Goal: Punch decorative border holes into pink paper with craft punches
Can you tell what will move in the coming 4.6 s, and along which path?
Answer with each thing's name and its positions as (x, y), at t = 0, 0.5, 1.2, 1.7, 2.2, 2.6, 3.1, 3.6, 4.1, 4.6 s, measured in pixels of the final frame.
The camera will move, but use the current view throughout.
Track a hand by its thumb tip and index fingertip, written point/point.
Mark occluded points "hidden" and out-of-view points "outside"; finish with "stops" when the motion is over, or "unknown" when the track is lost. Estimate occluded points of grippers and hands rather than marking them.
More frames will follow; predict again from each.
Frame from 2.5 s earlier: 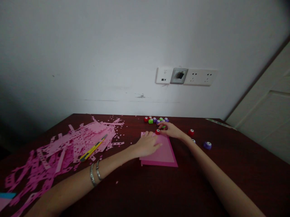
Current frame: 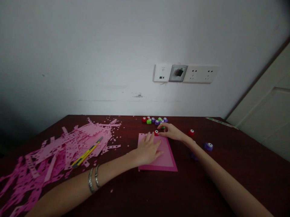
red craft punch: (156, 133) (157, 131) (163, 130) (170, 131) (170, 131) (179, 134) (183, 135) (187, 136) stops
red craft punch: (144, 121) (144, 121) (144, 121) (144, 121) (144, 121) (144, 121) (144, 121) (144, 121) (144, 119) (151, 122)
left hand: (162, 150)/(160, 140) (165, 157)/(161, 142) (167, 179)/(165, 151) (165, 172)/(165, 156) (165, 171)/(166, 156) (166, 175)/(167, 155) (162, 153)/(162, 142) (143, 122)/(141, 121) (144, 121)/(144, 121) (150, 124)/(151, 122)
right hand: (159, 133)/(158, 130) (158, 134)/(156, 131) (163, 131)/(164, 128) (170, 132)/(171, 130) (171, 133)/(172, 131) (178, 135)/(181, 136) (182, 133)/(184, 133) (157, 130)/(155, 132) (158, 131)/(156, 134) (156, 125)/(154, 123)

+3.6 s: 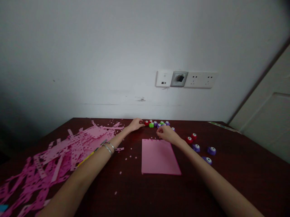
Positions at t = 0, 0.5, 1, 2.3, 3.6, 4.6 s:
red craft punch: (146, 123) (147, 123) (154, 125) (160, 136) stops
left hand: (145, 125)/(144, 124) (147, 124)/(147, 124) (152, 127)/(153, 125) (156, 136)/(154, 132) (143, 140)/(142, 141) (141, 140)/(139, 141)
right hand: (159, 133)/(158, 136) (160, 134)/(158, 137) (159, 128)/(157, 126) (165, 139)/(164, 136) (166, 142)/(166, 139) (167, 139)/(166, 141)

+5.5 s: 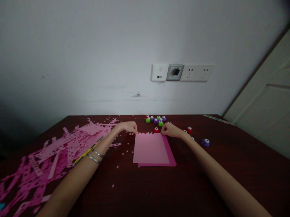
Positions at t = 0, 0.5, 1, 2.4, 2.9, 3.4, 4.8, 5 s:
left hand: (137, 134)/(134, 135) (137, 133)/(134, 134) (137, 132)/(134, 133) (158, 130)/(153, 130) (154, 131)/(153, 131) (153, 130)/(153, 131) (153, 141)/(145, 135) (153, 141)/(144, 137)
right hand: (164, 133)/(164, 136) (163, 131)/(164, 134) (162, 131)/(163, 134) (158, 129)/(163, 130) (158, 130)/(163, 131) (158, 129)/(164, 131) (156, 126)/(163, 130) (155, 125)/(161, 129)

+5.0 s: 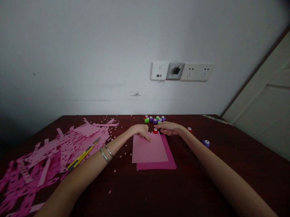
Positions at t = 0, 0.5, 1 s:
left hand: (152, 143)/(143, 138) (155, 135)/(146, 134) (158, 131)/(151, 132)

